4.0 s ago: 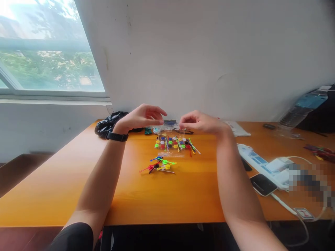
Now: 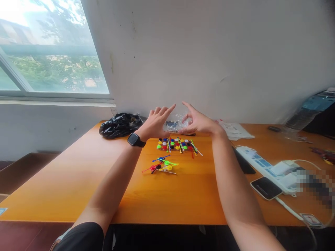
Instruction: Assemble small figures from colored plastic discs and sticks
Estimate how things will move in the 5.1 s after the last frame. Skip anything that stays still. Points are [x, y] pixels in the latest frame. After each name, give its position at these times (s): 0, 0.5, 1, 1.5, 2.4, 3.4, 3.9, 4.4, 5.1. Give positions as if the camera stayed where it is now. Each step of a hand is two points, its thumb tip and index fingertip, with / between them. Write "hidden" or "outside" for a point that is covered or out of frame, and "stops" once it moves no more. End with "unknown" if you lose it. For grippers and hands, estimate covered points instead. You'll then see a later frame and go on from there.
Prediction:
clear plastic bag: [176, 123] [176, 125] [174, 126] [175, 130] [175, 141] [170, 136] [148, 133] [150, 131] [161, 124]
blue disc with stick: [161, 159] [161, 159] [161, 159] [161, 159] [161, 159] [161, 159] [161, 159] [160, 156] [176, 115]
left hand: [168, 133]/[177, 105] [170, 134]/[179, 110] [173, 134]/[180, 114] [172, 140]/[184, 129] [177, 144]/[194, 141] [166, 142]/[185, 132] [152, 141]/[158, 123] [153, 140]/[160, 117] [161, 134]/[165, 109]
right hand: [178, 133]/[182, 102] [178, 126]/[181, 104] [174, 132]/[171, 104] [174, 131]/[172, 115] [173, 138]/[166, 119] [172, 124]/[172, 124] [169, 153]/[169, 151] [166, 156]/[167, 154] [182, 112]/[185, 117]

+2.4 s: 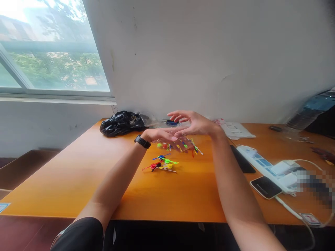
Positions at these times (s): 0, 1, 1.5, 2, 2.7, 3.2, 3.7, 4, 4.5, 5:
clear plastic bag: [175, 139] [171, 134] [149, 131] [151, 130] [162, 122] [171, 121] [169, 117] [171, 121] [171, 123] [156, 119]
blue disc with stick: [162, 157] [162, 157] [162, 157] [160, 155] [178, 113] [176, 118] [175, 122] [174, 124] [172, 131] [158, 126]
left hand: [178, 142]/[194, 140] [167, 141]/[185, 130] [152, 140]/[159, 122] [154, 138]/[161, 116] [162, 133]/[166, 107] [173, 127]/[176, 105] [172, 124]/[171, 100] [176, 132]/[170, 100] [170, 135]/[175, 129] [155, 124]/[159, 122]
right hand: [174, 136]/[167, 118] [173, 123]/[173, 122] [169, 152]/[169, 149] [167, 155]/[167, 153] [183, 111]/[186, 115] [173, 113]/[174, 115] [173, 111]/[173, 116] [179, 115]/[173, 113] [181, 111]/[174, 111] [169, 126]/[170, 127]

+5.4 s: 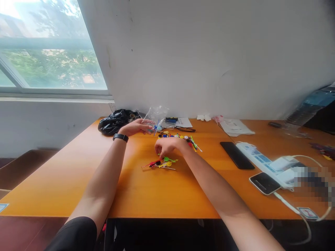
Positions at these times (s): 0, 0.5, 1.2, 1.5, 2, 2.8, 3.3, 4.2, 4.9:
clear plastic bag: [156, 119] [155, 125] [160, 127] [162, 127] [162, 126] [161, 126] [166, 127] [161, 130] [154, 119]
blue disc with stick: [155, 128] [154, 136] hidden hidden hidden hidden hidden hidden [156, 125]
green disc with stick: [167, 159] [169, 144] [169, 118] [169, 119] [168, 120] [161, 129] [166, 132] [156, 140] [151, 123]
left hand: [153, 128]/[156, 124] [152, 136]/[155, 132] [155, 136]/[160, 131] [156, 137]/[163, 130] [156, 136]/[163, 128] [156, 132]/[163, 125] [159, 130]/[167, 122] [156, 135]/[163, 131] [153, 116]/[154, 118]
right hand: [162, 160]/[159, 157] [165, 141]/[162, 139] [173, 112]/[174, 112] [174, 113]/[174, 113] [173, 113]/[172, 113] [171, 118]/[169, 118] [167, 112]/[162, 112] [170, 113]/[173, 119] [154, 167]/[152, 166]

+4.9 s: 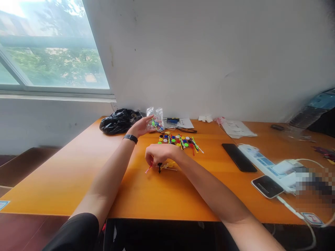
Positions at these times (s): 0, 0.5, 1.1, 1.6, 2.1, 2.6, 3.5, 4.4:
clear plastic bag: [155, 119] [159, 123] [164, 132] [166, 133] [168, 132] [166, 131] [165, 125] [159, 120]
blue disc with stick: [158, 125] [158, 130] [161, 139] hidden hidden hidden hidden hidden
green disc with stick: [153, 123] [155, 129] [158, 137] [159, 138] [159, 138] [159, 138] [159, 131] [154, 126]
red disc with stick: [151, 166] [168, 121] [175, 119] [174, 125] [172, 125] [166, 138] [165, 134] [158, 128]
black disc with stick: [160, 165] [160, 165] [160, 165] [160, 165] [160, 165] [160, 165] [160, 165] [155, 157]
left hand: [155, 116]/[156, 118] [153, 115]/[161, 122] [161, 122]/[170, 130] [161, 123]/[170, 131] [162, 134]/[170, 129] [163, 133]/[170, 128] [163, 134]/[171, 130] [160, 131]/[164, 123]
right hand: [155, 168]/[153, 167] [168, 118]/[169, 117] [177, 112]/[177, 115] [176, 117]/[174, 118] [176, 117]/[175, 116] [168, 117]/[172, 125] [168, 116]/[166, 115] [161, 154]/[160, 153]

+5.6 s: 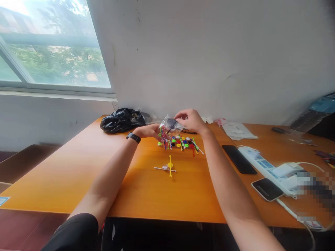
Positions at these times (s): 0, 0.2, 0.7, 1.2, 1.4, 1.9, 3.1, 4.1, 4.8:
clear plastic bag: [170, 130] [170, 129] [168, 131] [167, 135] [168, 136] [168, 136] [168, 131] [171, 132] [173, 131]
red disc with stick: [164, 132] [164, 132] [164, 135] [163, 138] [164, 139] [164, 141] [167, 132] hidden hidden
black disc with stick: [172, 123] [171, 124] [172, 133] [171, 138] [171, 139] [171, 141] [173, 131] [174, 139] [178, 138]
left hand: [164, 143]/[172, 135] [164, 141]/[172, 132] [163, 143]/[172, 135] [163, 145]/[168, 139] [164, 147]/[170, 141] [164, 146]/[172, 138] [166, 138]/[172, 131] [173, 140]/[177, 137] [172, 121]/[173, 118]
right hand: [178, 119]/[175, 120] [178, 118]/[174, 119] [178, 129]/[178, 130] [175, 138]/[179, 139] [176, 142]/[180, 141] [177, 142]/[181, 141] [176, 128]/[177, 127] [179, 116]/[172, 118] [173, 115]/[172, 115]

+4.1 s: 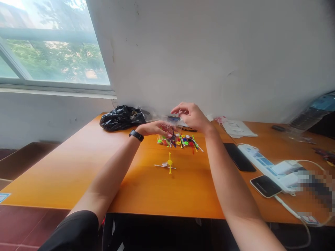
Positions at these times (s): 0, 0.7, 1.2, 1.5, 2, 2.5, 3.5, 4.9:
clear plastic bag: [171, 130] [173, 129] [172, 132] [171, 133] [159, 134] [153, 136] [160, 138] [162, 138]
green disc with stick: hidden [165, 131] [161, 136] [161, 136] [152, 138] [148, 141] [154, 144] [157, 142]
red disc with stick: hidden hidden [168, 138] [166, 139] [157, 140] [153, 142] [159, 146] [162, 143]
black disc with stick: [173, 137] [177, 135] [178, 137] [174, 138] [161, 139] [156, 140] [163, 144] [166, 140]
yellow disc with stick: [170, 162] [170, 162] [170, 162] [170, 162] [170, 162] [170, 163] [169, 121] [164, 134]
left hand: [172, 138]/[177, 135] [171, 119]/[173, 116] [173, 126]/[173, 125] [167, 124]/[168, 125] [157, 122]/[156, 122] [152, 128]/[153, 126] [161, 130]/[161, 131] [165, 128]/[164, 129]
right hand: [179, 114]/[172, 116] [173, 112]/[172, 112] [173, 112]/[176, 112] [175, 113]/[174, 115] [173, 126]/[172, 128] [175, 168]/[169, 160] [172, 119]/[170, 119] [166, 124]/[168, 130]

